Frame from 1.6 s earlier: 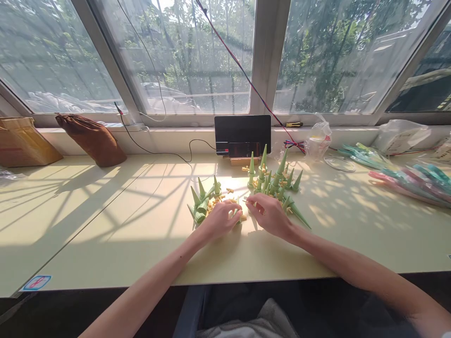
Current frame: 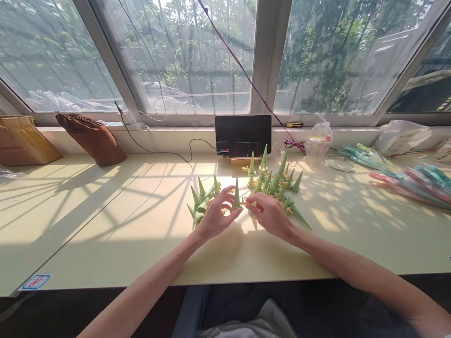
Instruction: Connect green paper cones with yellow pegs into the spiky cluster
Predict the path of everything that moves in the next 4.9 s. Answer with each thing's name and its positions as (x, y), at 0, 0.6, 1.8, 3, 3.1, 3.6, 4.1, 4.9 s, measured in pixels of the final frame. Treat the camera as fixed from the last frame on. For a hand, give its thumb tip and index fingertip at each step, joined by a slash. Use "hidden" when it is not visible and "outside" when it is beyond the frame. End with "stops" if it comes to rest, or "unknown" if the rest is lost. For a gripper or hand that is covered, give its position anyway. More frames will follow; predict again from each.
right hand: (248, 205)/(246, 207) (248, 204)/(246, 207) (247, 204)/(254, 214) (248, 206)/(257, 218) (248, 205)/(252, 216) (248, 206)/(255, 217) (247, 208)/(247, 209) (247, 208)/(246, 207)

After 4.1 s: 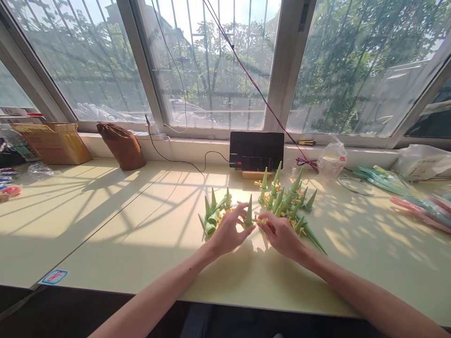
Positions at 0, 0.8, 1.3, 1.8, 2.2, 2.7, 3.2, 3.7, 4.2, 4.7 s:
green paper cone: (249, 213) (249, 212) (251, 214) (250, 213) (249, 213) (249, 214) (249, 215) (247, 223) (247, 230) (244, 223)
yellow peg: (256, 222) (256, 220) (257, 222) (257, 220) (256, 222) (256, 223) (256, 224) (254, 228) (254, 233) (253, 229)
left hand: (254, 226)/(252, 206) (255, 224)/(253, 207) (254, 226)/(256, 210) (255, 225)/(255, 208) (255, 225)/(256, 216) (253, 225)/(256, 224) (254, 225)/(256, 225) (253, 229)/(256, 229) (252, 233)/(251, 239) (250, 227)/(252, 230)
right hand: (260, 223)/(259, 224) (260, 223)/(258, 221) (261, 222)/(268, 233) (260, 224)/(260, 225) (259, 224)/(259, 224) (259, 224)/(259, 226) (259, 225)/(259, 228) (260, 229)/(263, 239) (258, 234)/(264, 246) (259, 231)/(256, 235)

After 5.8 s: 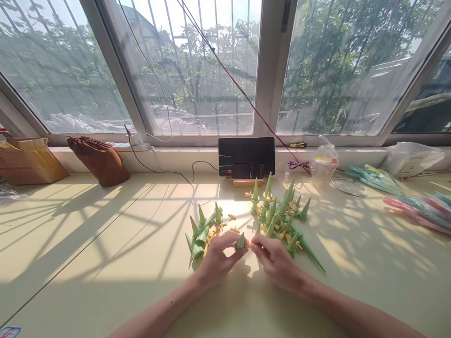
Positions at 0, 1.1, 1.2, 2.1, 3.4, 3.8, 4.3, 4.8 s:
green paper cone: (241, 242) (242, 237) (241, 236) (241, 226) (256, 213) stops
yellow peg: (249, 245) (249, 237) (249, 236) (246, 228) hidden hidden hidden hidden
left hand: (247, 247)/(248, 249) (246, 245)/(249, 241) (245, 244)/(246, 240) (242, 233)/(241, 234) (255, 224)/(260, 219) (237, 223)/(240, 213) (226, 220)/(227, 211) (225, 218)/(227, 211)
right hand: (254, 244)/(259, 255) (253, 236)/(260, 250) (253, 236)/(265, 252) (255, 251)/(253, 251) (258, 237)/(258, 236) (259, 239)/(258, 243) (248, 271)/(251, 275) (248, 265)/(247, 266)

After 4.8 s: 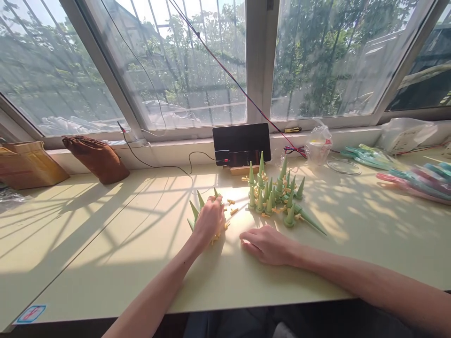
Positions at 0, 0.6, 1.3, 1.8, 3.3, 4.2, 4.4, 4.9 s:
green paper cone: (216, 195) (225, 195) (220, 193) (222, 196) (240, 203) (240, 202) (241, 201) (243, 204)
yellow peg: (234, 211) (234, 211) (234, 211) hidden (248, 212) (252, 208) stops
left hand: (223, 204)/(225, 197) (233, 206)/(232, 196) (227, 204)/(226, 193) (231, 206)/(229, 195) (247, 215)/(243, 202) (247, 214)/(245, 203) (249, 216)/(247, 205) (250, 218)/(249, 205)
right hand: (246, 243)/(246, 245) (255, 224)/(255, 226) (252, 221)/(247, 222) unknown

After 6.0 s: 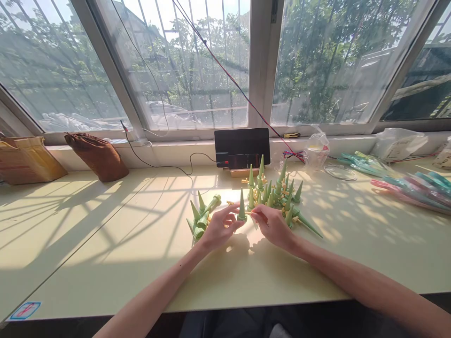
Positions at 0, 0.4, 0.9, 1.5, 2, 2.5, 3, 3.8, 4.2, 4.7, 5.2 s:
left hand: (244, 221)/(244, 207) (244, 222)/(245, 206) (247, 220)/(246, 206) (248, 218)/(248, 213) (248, 222)/(247, 215) (247, 224)/(247, 216) (247, 220)/(251, 210) (249, 217)/(248, 224) (247, 217)/(246, 227) stops
right hand: (253, 212)/(254, 219) (254, 213)/(258, 223) (254, 210)/(260, 223) (252, 214)/(252, 216) (253, 216)/(258, 224) (250, 215)/(257, 226) (251, 211)/(256, 224) (249, 215)/(254, 228) (251, 219)/(261, 231) stops

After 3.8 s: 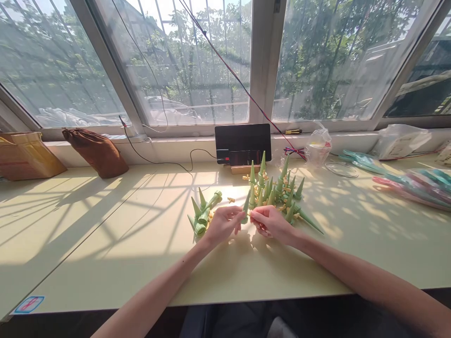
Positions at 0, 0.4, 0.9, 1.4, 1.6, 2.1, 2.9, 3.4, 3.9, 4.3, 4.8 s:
right hand: (250, 212)/(254, 225) (251, 216)/(262, 228) (254, 216)/(260, 227) (252, 214)/(260, 227) (252, 213)/(258, 227) (251, 215)/(259, 228) (253, 215)/(265, 226) (251, 213)/(258, 227) (251, 217)/(264, 228) (252, 215)/(264, 225) (249, 218)/(260, 227)

